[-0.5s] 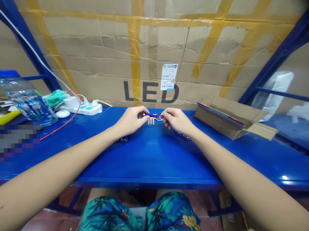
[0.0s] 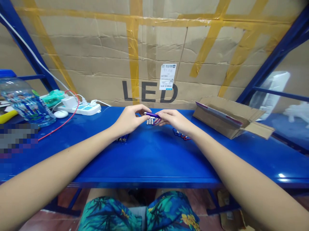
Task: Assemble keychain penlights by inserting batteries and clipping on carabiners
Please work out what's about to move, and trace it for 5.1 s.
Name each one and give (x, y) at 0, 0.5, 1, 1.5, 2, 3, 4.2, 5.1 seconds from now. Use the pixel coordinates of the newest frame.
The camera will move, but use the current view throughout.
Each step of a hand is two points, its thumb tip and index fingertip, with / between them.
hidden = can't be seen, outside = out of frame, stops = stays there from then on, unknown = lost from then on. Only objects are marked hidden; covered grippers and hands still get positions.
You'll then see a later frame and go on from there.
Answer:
blue-purple keychain penlight: (152, 115) (153, 117) (154, 121) (156, 120) (155, 119) (154, 120) (161, 117) (157, 106)
left hand: (151, 116)/(151, 113) (156, 116)/(151, 119) (137, 94)/(150, 107) (137, 94)/(150, 108) (136, 94)/(149, 108) (135, 94)/(148, 107) (135, 93)/(149, 107) (153, 105)/(152, 105)
right hand: (157, 115)/(155, 119) (153, 122)/(151, 126) (154, 123)/(149, 126) (153, 123)/(149, 124) (153, 122)/(147, 120) (153, 122)/(147, 119) (160, 118)/(156, 121) (162, 111)/(157, 109)

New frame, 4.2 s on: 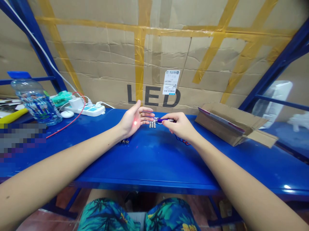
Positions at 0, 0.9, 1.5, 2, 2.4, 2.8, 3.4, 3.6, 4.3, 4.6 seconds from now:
blue-purple keychain penlight: (164, 121) (160, 109) (158, 109) (153, 113) (154, 115) stops
left hand: (140, 97)/(153, 111) (157, 108)/(155, 108) (157, 108)/(156, 108) (151, 113)/(150, 112) (154, 114)/(157, 112) (159, 116)/(158, 115) (155, 116)/(157, 117) stops
right hand: (163, 122)/(159, 124) (165, 115)/(160, 112) (170, 118)/(166, 119) (168, 121)/(166, 123) stops

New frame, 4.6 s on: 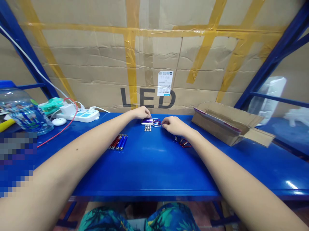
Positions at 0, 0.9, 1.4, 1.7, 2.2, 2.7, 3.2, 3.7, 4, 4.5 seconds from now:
blue keychain penlight: (124, 142) (123, 143) (139, 140) (165, 123) (158, 128) (157, 131) (155, 132) (156, 134) stops
left hand: (148, 118)/(151, 119) (126, 133)/(128, 134) (133, 136)/(135, 136) (143, 131)/(147, 132) (148, 135)/(149, 135) (145, 134)/(146, 137) (151, 130)/(152, 131) (151, 133)/(154, 134) (149, 136)/(150, 138) (149, 135)/(149, 137)
right hand: (163, 125)/(161, 126) (126, 147)/(122, 143) (142, 146)/(141, 147) (167, 128)/(163, 123) (160, 132)/(158, 130) (159, 134)/(156, 131) (157, 134)/(154, 134) (158, 135)/(153, 135) stops

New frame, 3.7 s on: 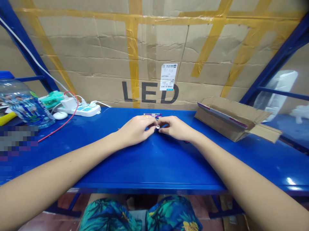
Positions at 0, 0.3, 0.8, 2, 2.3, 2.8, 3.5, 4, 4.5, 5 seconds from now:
blue keychain penlight: (158, 128) (160, 129) (159, 129) (160, 127) (160, 127) (160, 128) (155, 123) (141, 111) (150, 121) (151, 123)
left hand: (154, 127)/(156, 128) (152, 131)/(152, 132) (152, 129)/(151, 131) (154, 132)/(155, 133) (153, 132)/(153, 134) (157, 126)/(160, 127) (154, 126)/(156, 123) (140, 104)/(142, 103) (150, 120)/(151, 121) (153, 123)/(152, 125)
right hand: (161, 130)/(156, 130) (163, 130)/(158, 130) (162, 130)/(157, 130) (162, 129)/(159, 128) (163, 129)/(159, 128) (162, 130)/(157, 129) (154, 131)/(156, 129) (140, 132)/(137, 132) (157, 116)/(159, 116) (154, 123)/(155, 124)

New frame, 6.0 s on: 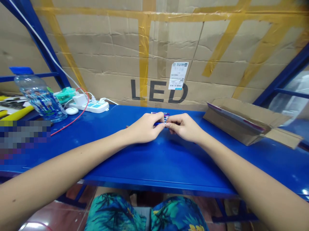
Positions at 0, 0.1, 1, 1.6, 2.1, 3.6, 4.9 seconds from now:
blue keychain penlight: (163, 124) (163, 124) (158, 118) (159, 118) (161, 122) (161, 122) (164, 123)
small blue carabiner: (185, 133) (185, 133) (185, 133) (174, 129) (167, 124) (167, 121) (176, 133)
left hand: (164, 124)/(162, 127) (163, 122)/(162, 125) (159, 117)/(161, 117) (160, 119)/(163, 118) (162, 124)/(166, 123) (162, 126)/(165, 122) (161, 123)/(162, 124)
right hand: (166, 125)/(172, 132) (166, 124)/(172, 131) (178, 121)/(183, 126) (173, 134)/(176, 135) (165, 126)/(166, 123) (169, 123)/(161, 124) (165, 124)/(166, 130)

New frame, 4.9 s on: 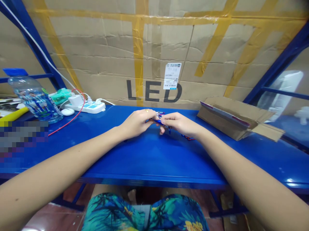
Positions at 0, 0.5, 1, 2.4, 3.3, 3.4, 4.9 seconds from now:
left hand: (156, 121)/(157, 122) (143, 96)/(157, 106) (142, 95)/(158, 108) stops
right hand: (159, 121)/(160, 128) (159, 118)/(161, 124) (159, 122)/(158, 125) (161, 122)/(152, 122) (160, 123)/(152, 124) (160, 124)/(152, 125) (162, 122)/(159, 126)

